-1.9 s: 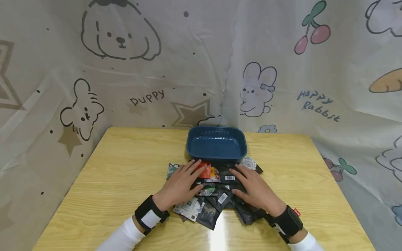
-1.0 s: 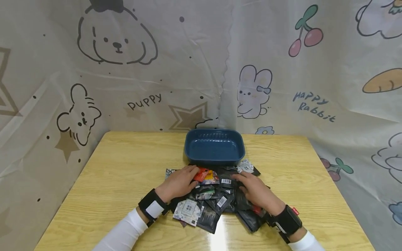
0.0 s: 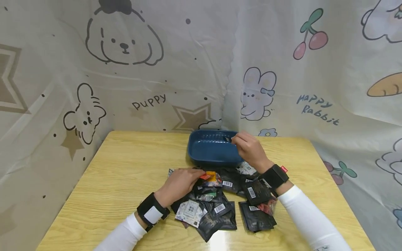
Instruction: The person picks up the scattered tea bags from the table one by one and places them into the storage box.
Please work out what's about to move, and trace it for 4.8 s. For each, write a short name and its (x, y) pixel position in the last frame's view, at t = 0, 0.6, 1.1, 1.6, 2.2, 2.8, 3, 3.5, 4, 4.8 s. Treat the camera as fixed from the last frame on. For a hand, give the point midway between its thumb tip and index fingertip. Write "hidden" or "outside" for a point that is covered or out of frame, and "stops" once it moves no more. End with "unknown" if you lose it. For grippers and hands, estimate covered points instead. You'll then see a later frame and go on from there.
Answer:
black tea bag with barcode: (229, 139) (227, 151) (227, 151) (227, 151) (227, 151) (227, 151) (227, 151) (227, 151) hidden hidden
red-label tea bag: (203, 176) (201, 172) (207, 141) (209, 150) stops
black tea bag with orange label: hidden hidden hidden (251, 187) (252, 183) (251, 160) (246, 144) (228, 143) (227, 151) (227, 151)
black tea bag with barcode: hidden hidden (193, 178) (193, 178) (193, 178) (193, 178) (194, 177) (193, 172) (194, 164) (208, 134)
left hand: (198, 173) (196, 168) (202, 139) (208, 139) (196, 165) (193, 178) (191, 176) (187, 173) (188, 162) (205, 135)
right hand: (228, 142) (225, 146) (238, 181) (242, 189) (252, 179) (246, 160) (240, 146) (218, 138) (231, 156) (241, 190)

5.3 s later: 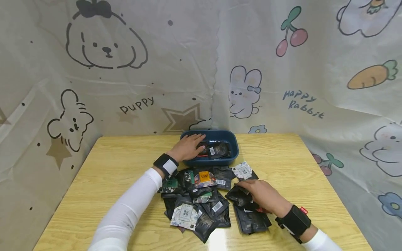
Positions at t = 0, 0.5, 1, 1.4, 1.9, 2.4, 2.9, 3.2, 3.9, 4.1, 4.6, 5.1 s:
black tea bag with barcode: (244, 187) (246, 169) (232, 147) (220, 142) (216, 147) (217, 146) (217, 146) (217, 146) (217, 146) (217, 146) (217, 146) hidden
white patterned tea bag: (185, 216) (185, 216) (185, 216) (185, 216) (189, 211) (194, 183) (200, 150) (202, 143) (199, 153) stops
black tea bag with barcode: (239, 197) (239, 197) (239, 197) (239, 197) (239, 197) (239, 197) (238, 192) (239, 193) (249, 174) (248, 160) (226, 137) (216, 146)
left hand: (201, 141) (201, 175) (192, 214) (192, 212) (185, 205) (188, 180) (195, 149) (197, 142) (197, 158) (193, 183) (188, 201) (185, 199)
right hand: (238, 184) (244, 168) (227, 148) (215, 140) (214, 151) (230, 191) (233, 194) (233, 191) (245, 174) (243, 162) (223, 138) (213, 142)

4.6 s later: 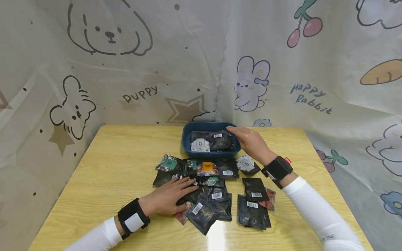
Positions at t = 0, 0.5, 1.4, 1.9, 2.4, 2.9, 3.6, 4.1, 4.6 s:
black tea bag with barcode: (231, 131) (219, 139) (224, 142) (224, 142) (224, 142) hidden hidden hidden hidden
black tea bag with barcode: (190, 195) (191, 190) (197, 146) (206, 133) (207, 137) (203, 143) stops
black tea bag with barcode: (255, 189) (255, 189) (255, 189) (255, 189) (252, 187) (251, 184) (246, 160) (226, 135) (224, 143)
colorful tea bag with orange label: (207, 169) (207, 169) (207, 169) (207, 169) (207, 169) (207, 169) (209, 168) (209, 168) (204, 181)
left hand: (191, 194) (187, 192) (190, 148) (204, 131) (203, 140) (205, 148) (208, 169) (204, 168) (197, 181)
right hand: (227, 132) (216, 135) (235, 171) (242, 189) (244, 185) (246, 181) (241, 158) (225, 135) (216, 142)

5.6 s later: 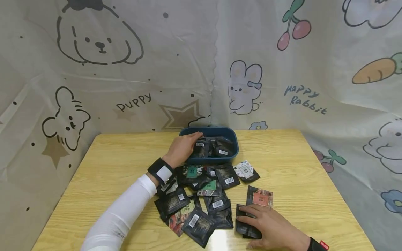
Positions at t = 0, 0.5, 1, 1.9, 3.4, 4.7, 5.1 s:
colorful tea bag with orange label: (199, 137) (200, 146) (195, 146) (195, 146) (195, 146) hidden hidden
black tea bag with barcode: (247, 221) (246, 219) (249, 209) (241, 155) (214, 147) stops
black tea bag with barcode: (199, 227) (199, 227) (199, 227) (204, 226) (195, 142) (193, 147) (193, 147)
black tea bag with barcode: hidden hidden (244, 220) (244, 220) (244, 220) (251, 212) (253, 192)
left hand: (195, 137) (197, 142) (199, 182) (202, 225) (186, 144) (195, 148) (194, 182)
right hand: (235, 225) (235, 219) (242, 208) (237, 157) (230, 216) (247, 207) (247, 188)

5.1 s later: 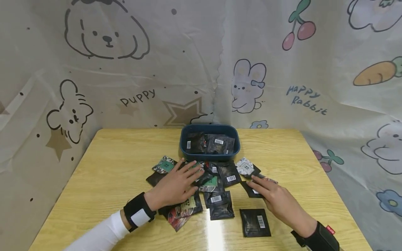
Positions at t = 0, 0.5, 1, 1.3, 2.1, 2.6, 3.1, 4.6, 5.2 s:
black tea bag with barcode: (254, 188) (233, 147) (219, 141) (218, 142) (219, 142) (219, 142) (219, 142) (219, 142) hidden
yellow-label floral tea bag: (187, 206) (187, 206) (187, 206) (191, 199) (198, 193) (202, 158) (201, 139) (194, 142) (194, 142)
black tea bag with barcode: (229, 174) (229, 174) (229, 174) (229, 174) (229, 174) (245, 190) (243, 189) (246, 152) (218, 143)
left hand: (196, 177) (191, 204) (189, 197) (188, 198) (191, 190) (197, 157) (198, 137) (179, 184) (176, 203)
right hand: (248, 185) (230, 148) (215, 135) (212, 139) (231, 182) (233, 187) (232, 185) (243, 152) (215, 137)

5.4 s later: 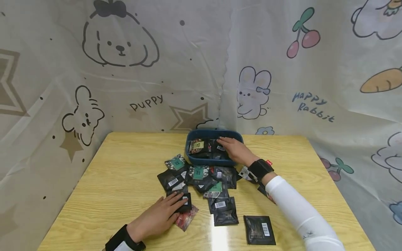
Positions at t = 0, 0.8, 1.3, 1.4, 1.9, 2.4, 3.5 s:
black tea bag with barcode: (182, 203) (185, 200) (193, 188) (198, 185) (199, 186) (196, 189) (197, 199)
black tea bag with barcode: (259, 230) (259, 230) (259, 230) (257, 227) (255, 218) (255, 182) (222, 146)
left hand: (181, 204) (184, 196) (192, 187) (194, 184) (193, 185) (194, 187) (197, 197)
right hand: (215, 144) (234, 186) (247, 227) (248, 227) (251, 215) (248, 182) (218, 148)

